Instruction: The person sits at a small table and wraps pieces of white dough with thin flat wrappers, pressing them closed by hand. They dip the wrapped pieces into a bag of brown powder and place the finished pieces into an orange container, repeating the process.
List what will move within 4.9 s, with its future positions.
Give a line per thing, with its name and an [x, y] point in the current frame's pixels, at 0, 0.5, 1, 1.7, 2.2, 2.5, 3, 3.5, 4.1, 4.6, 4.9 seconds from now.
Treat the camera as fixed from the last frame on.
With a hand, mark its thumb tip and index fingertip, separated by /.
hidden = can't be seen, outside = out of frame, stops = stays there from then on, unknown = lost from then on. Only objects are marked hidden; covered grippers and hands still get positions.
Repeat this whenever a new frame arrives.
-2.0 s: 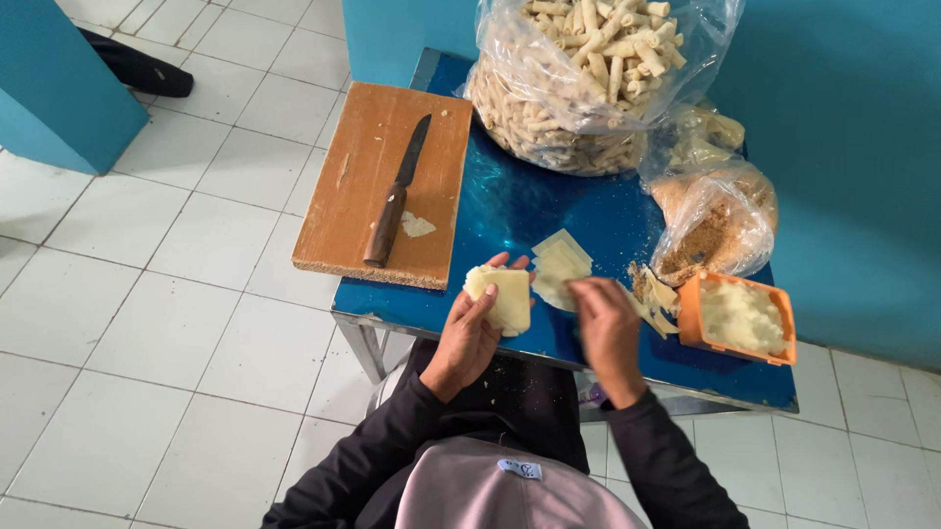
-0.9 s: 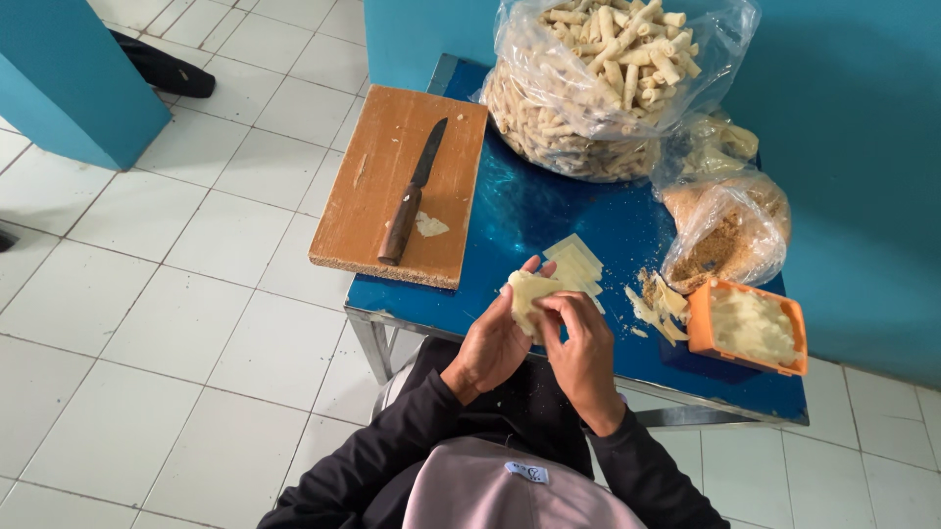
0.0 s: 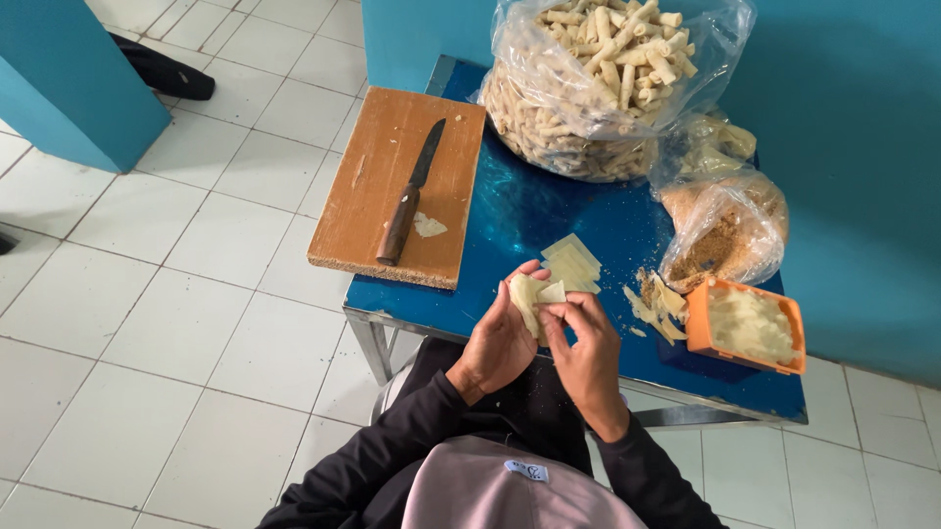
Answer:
stack of pale yellow wrappers: [523, 301] [533, 314] [523, 312] [539, 314] [540, 315] [539, 316] [538, 317] [536, 313] [527, 314] [486, 294] [482, 280]
thin pale pastry wrapper: [550, 294] [561, 312] [598, 292] [573, 301] [570, 306] [569, 307] [565, 311] [565, 308] [574, 306] [599, 293] [553, 302]
left hand: [498, 281]/[539, 264] [534, 299]/[549, 277] [534, 304]/[536, 285] [557, 322]/[558, 294] [558, 326]/[560, 298] [549, 327]/[559, 295] [552, 332]/[557, 298] [542, 330]/[556, 291] [545, 321]/[549, 302] [501, 290]/[497, 272] [494, 273]/[487, 255]
right hand: [540, 316]/[546, 307] [578, 307]/[567, 310] [623, 298]/[619, 295] [584, 310]/[579, 306] [579, 317]/[580, 309] [578, 317]/[579, 312] [578, 318]/[577, 314] [577, 315]/[574, 311] [595, 313]/[584, 310] [618, 296]/[614, 292] [564, 320]/[563, 310]

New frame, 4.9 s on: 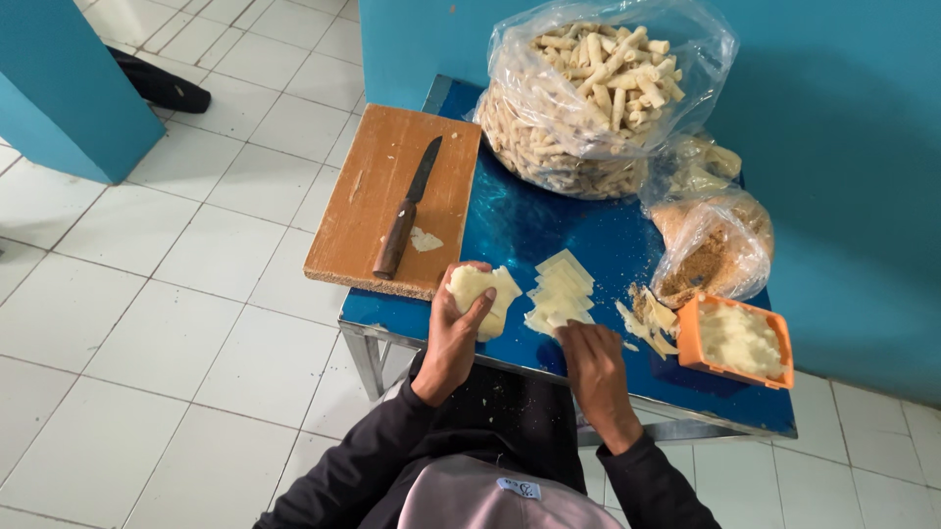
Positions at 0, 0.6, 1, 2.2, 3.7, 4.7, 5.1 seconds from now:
stack of pale yellow wrappers: [482, 297] [519, 231] [482, 207] [439, 251] [444, 244] stops
left hand: [495, 290]/[487, 272] [525, 222]/[507, 203] [489, 198]/[468, 175] [546, 354]/[559, 340] [555, 354]/[557, 325] [541, 328]/[544, 295] [553, 315]/[550, 293]
right hand: [564, 338]/[562, 327] [557, 344]/[554, 329] [572, 263]/[572, 235] [440, 256]/[444, 214] [682, 344]/[706, 331] [612, 328]/[579, 292] [612, 327]/[561, 297]

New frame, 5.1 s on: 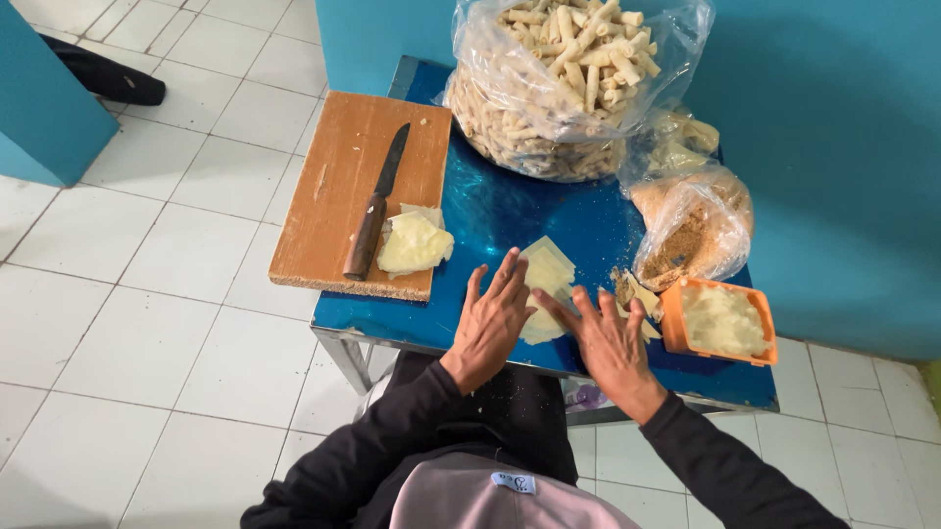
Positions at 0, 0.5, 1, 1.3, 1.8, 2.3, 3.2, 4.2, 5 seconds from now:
left hand: [530, 310]/[527, 287] [529, 300]/[529, 282] [531, 299]/[528, 283] [533, 298]/[528, 283] [524, 295]/[523, 280] [522, 337]/[507, 320] [535, 348]/[533, 317] [532, 346]/[538, 331] [539, 330]/[538, 323]
right hand: [590, 318]/[538, 290] [599, 284]/[561, 248] [600, 280]/[544, 254] [594, 265]/[543, 235] [700, 246]/[692, 248] [685, 256]/[683, 256] [570, 337]/[543, 320] [556, 350]/[558, 329] [550, 331]/[552, 319]

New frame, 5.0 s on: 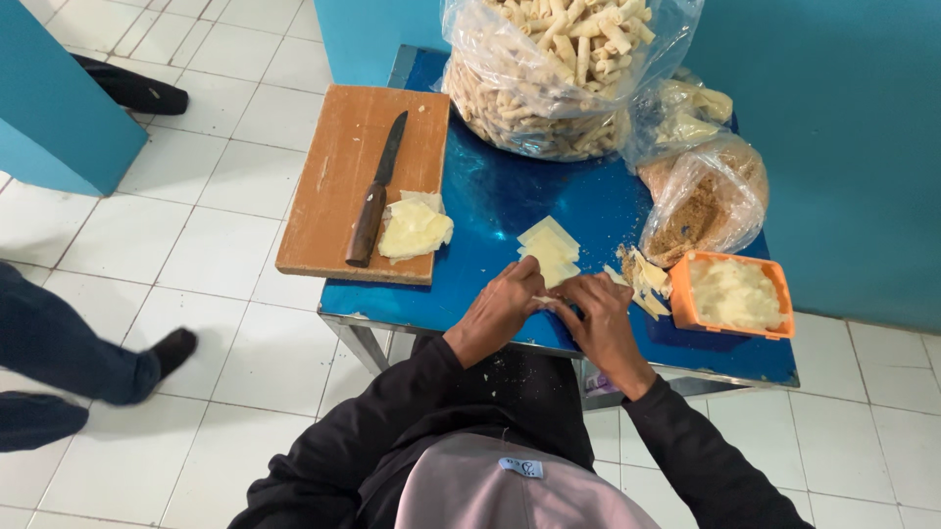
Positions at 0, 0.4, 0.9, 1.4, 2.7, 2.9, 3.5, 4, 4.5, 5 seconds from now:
thin pale pastry wrapper: [545, 300] [543, 293] [543, 279] [542, 258] hidden hidden hidden hidden hidden hidden
left hand: [538, 301]/[537, 294] [542, 290]/[535, 285] [524, 291]/[528, 276] [511, 319]/[530, 288] [525, 289]/[512, 271] [523, 288]/[517, 274] [539, 282]/[531, 272] [537, 299]/[541, 280] [534, 296]/[543, 284] [531, 274]/[541, 271]
right hand: [550, 303]/[552, 291] [545, 297]/[551, 289] [567, 307]/[549, 278] [553, 265]/[547, 225] [675, 215]/[675, 221] [676, 227]/[686, 229] [547, 284]/[546, 280] [608, 318]/[574, 292] [560, 310]/[567, 286] [559, 278]/[564, 269]

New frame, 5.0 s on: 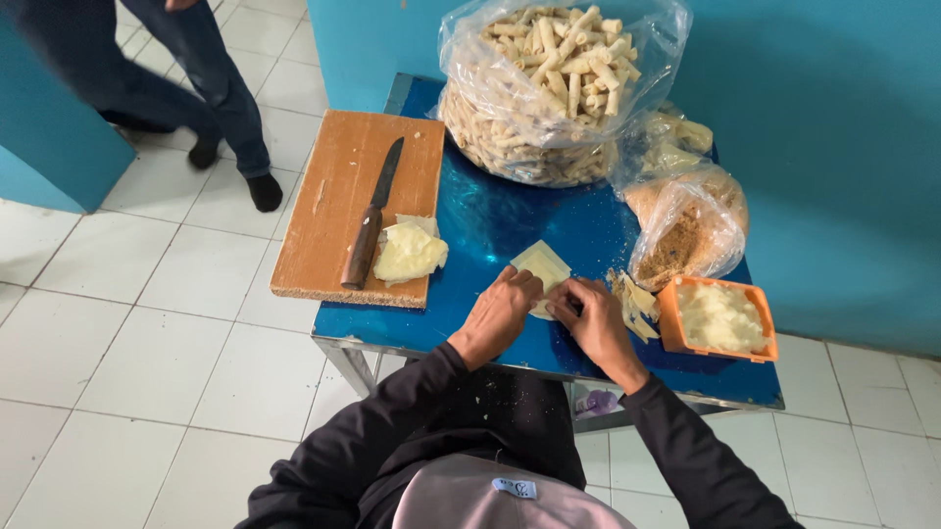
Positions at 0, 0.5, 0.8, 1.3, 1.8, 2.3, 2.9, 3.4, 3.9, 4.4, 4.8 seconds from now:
thin pale pastry wrapper: [544, 300] [539, 302] [539, 302] [540, 292] [537, 274] [576, 263] [744, 42] hidden hidden hidden hidden
left hand: [523, 301]/[532, 298] [534, 302]/[530, 304] [529, 297]/[528, 298] [514, 323]/[526, 305] [510, 328]/[523, 307] [514, 326]/[527, 301] [515, 327]/[530, 301] [543, 332]/[549, 299] [519, 304]/[506, 287] [517, 297]/[514, 280] [516, 298]/[513, 285]
right hand: [549, 305]/[555, 296] [544, 312]/[547, 304] [543, 311]/[547, 301] [563, 300]/[538, 266] [536, 278]/[535, 236] [588, 258]/[568, 247] [756, 66]/[778, 7] [707, 195]/[692, 200] [686, 249]/[681, 252] [652, 244]/[656, 251] [536, 301]/[532, 296]

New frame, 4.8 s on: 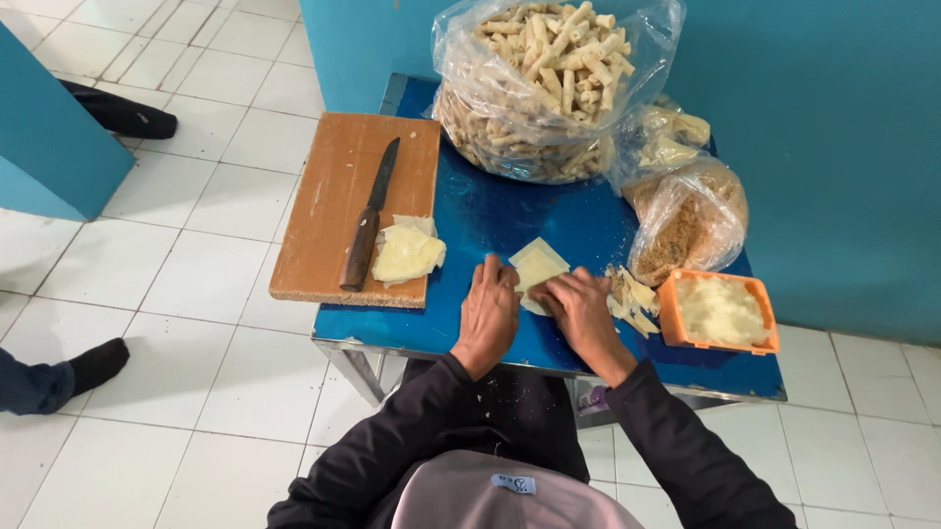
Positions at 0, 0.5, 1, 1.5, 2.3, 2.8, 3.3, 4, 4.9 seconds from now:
thin pale pastry wrapper: [535, 300] [542, 301] [544, 303] [543, 300] [539, 292] [540, 284] [532, 263] [654, 31] hidden
left hand: [516, 295]/[512, 282] [508, 297]/[515, 286] [525, 291]/[527, 276] [533, 315]/[536, 293] [531, 287]/[531, 288] [522, 278]/[526, 276] [519, 285]/[510, 265] [516, 281]/[508, 262] [516, 288]/[511, 272]
right hand: [537, 298]/[533, 293] [578, 310]/[577, 297] [560, 301]/[565, 292] [557, 299]/[557, 296] [543, 299]/[549, 292] [548, 294]/[543, 282] [566, 273]/[537, 244] [656, 37]/[677, 4] [675, 232]/[675, 242]

